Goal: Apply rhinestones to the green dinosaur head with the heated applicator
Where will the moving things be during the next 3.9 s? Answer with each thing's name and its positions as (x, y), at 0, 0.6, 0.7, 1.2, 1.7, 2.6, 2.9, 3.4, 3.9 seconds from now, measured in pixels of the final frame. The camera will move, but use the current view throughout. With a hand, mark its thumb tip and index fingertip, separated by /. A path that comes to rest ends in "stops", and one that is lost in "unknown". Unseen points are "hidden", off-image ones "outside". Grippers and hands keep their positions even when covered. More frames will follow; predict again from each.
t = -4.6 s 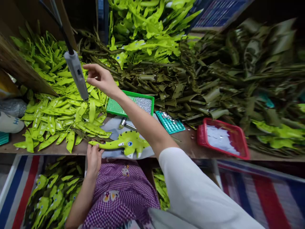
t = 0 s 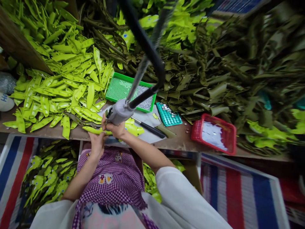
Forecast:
grey hanging electric applicator tool: hidden (164, 49) (155, 49) (152, 52) (150, 51) (180, 103) (165, 106) (165, 52) (151, 58)
lime green dinosaur head toy: (129, 129) (123, 129) stops

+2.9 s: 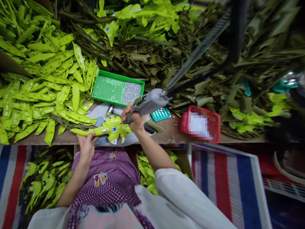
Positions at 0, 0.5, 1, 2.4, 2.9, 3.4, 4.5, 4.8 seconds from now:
grey hanging electric applicator tool: (148, 105) (143, 51) (131, 56) hidden (126, 46) (128, 48) (162, 144) (157, 154)
lime green dinosaur head toy: (112, 128) (114, 129) (114, 129) (101, 132) (113, 130) stops
right hand: (133, 116)/(127, 115) (130, 56)/(122, 65) (121, 59)/(115, 67) unknown

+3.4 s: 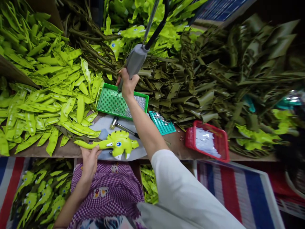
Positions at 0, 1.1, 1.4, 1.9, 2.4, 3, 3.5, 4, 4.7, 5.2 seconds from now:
grey hanging electric applicator tool: (133, 64) (167, 206) outside (153, 223) (157, 198) (166, 147) hidden hidden hidden hidden
lime green dinosaur head toy: (118, 143) (117, 143) (117, 145) (117, 145) (118, 145) (107, 144) (115, 155) (125, 152) (127, 142) (115, 139)
left hand: (99, 145)/(87, 138) (99, 147)/(87, 137) (99, 148)/(86, 136) (99, 148)/(86, 137) (100, 149)/(85, 137) (99, 148)/(87, 137) (92, 159)/(82, 144) (73, 159)/(67, 152) (94, 152)/(88, 141) (114, 146)/(108, 136)
right hand: (123, 69)/(117, 75) (171, 192)/(141, 162) (152, 201)/(132, 171) (139, 200)/(127, 168) unknown

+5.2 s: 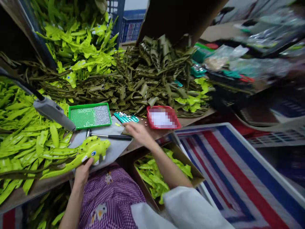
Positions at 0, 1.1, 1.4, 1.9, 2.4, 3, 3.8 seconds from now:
lime green dinosaur head toy: (92, 150) (87, 149) (86, 156) (77, 165) (91, 161) (90, 159) (89, 163)
long dark olive plastic tail piece: hidden (121, 100) (122, 119) (105, 123) (121, 129) (127, 132) (133, 138)
left hand: (91, 157)/(86, 150) (87, 156)/(85, 152) (88, 162)/(84, 157) (82, 172)/(77, 165) (92, 169)/(88, 160) (92, 168)/(85, 159) (92, 171)/(83, 159)
right hand: (124, 125)/(122, 126) (121, 106)/(119, 98) (123, 119)/(124, 116) (109, 144)/(114, 136) (108, 152)/(108, 145) (112, 149)/(109, 149) (114, 160)/(110, 155)

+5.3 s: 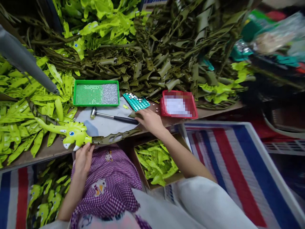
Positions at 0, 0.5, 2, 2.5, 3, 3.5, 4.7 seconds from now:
grey hanging electric applicator tool: (26, 62) (26, 62) (45, 62) (74, 58) (76, 58) (71, 97) (59, 146)
long dark olive plastic tail piece: (116, 137) (121, 138) (103, 145) (102, 140) (103, 139) (102, 140) (115, 142)
short dark olive plastic cover piece: (136, 115) (95, 142) (91, 145) (92, 141) (93, 141) (93, 140) hidden
left hand: (90, 142)/(86, 138) (92, 144)/(89, 144) (88, 142)/(90, 139) (87, 139)/(90, 137) (87, 139)/(89, 136) (88, 139)/(90, 138) (89, 142)/(90, 140)
right hand: (137, 118)/(136, 115) (92, 146)/(89, 142) (51, 77)/(57, 74) (74, 64)/(75, 71) (76, 66)/(74, 69) (86, 106)/(80, 102) (80, 141)/(77, 136)

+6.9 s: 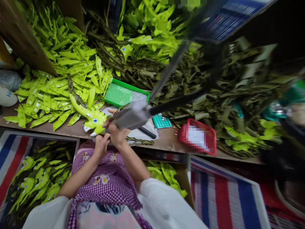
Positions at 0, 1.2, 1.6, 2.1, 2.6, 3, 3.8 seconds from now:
grey hanging electric applicator tool: (130, 117) (143, 65) (141, 65) (197, 74) (153, 120) (151, 119) (105, 45)
long dark olive plastic tail piece: (133, 140) (125, 134) (126, 136) (127, 135) (126, 137) (125, 138) (135, 138)
left hand: (111, 130)/(110, 131) (113, 130)/(109, 127) (113, 130)/(108, 127) (114, 129)/(112, 128) (115, 130)/(114, 129) (115, 130)/(114, 130) (97, 139)/(96, 138)
right hand: (103, 121)/(106, 120) (137, 63)/(130, 69) (136, 64)/(131, 69) (175, 81)/(155, 80) (146, 127)/(129, 119) (143, 125)/(127, 119) (113, 140)/(111, 131)

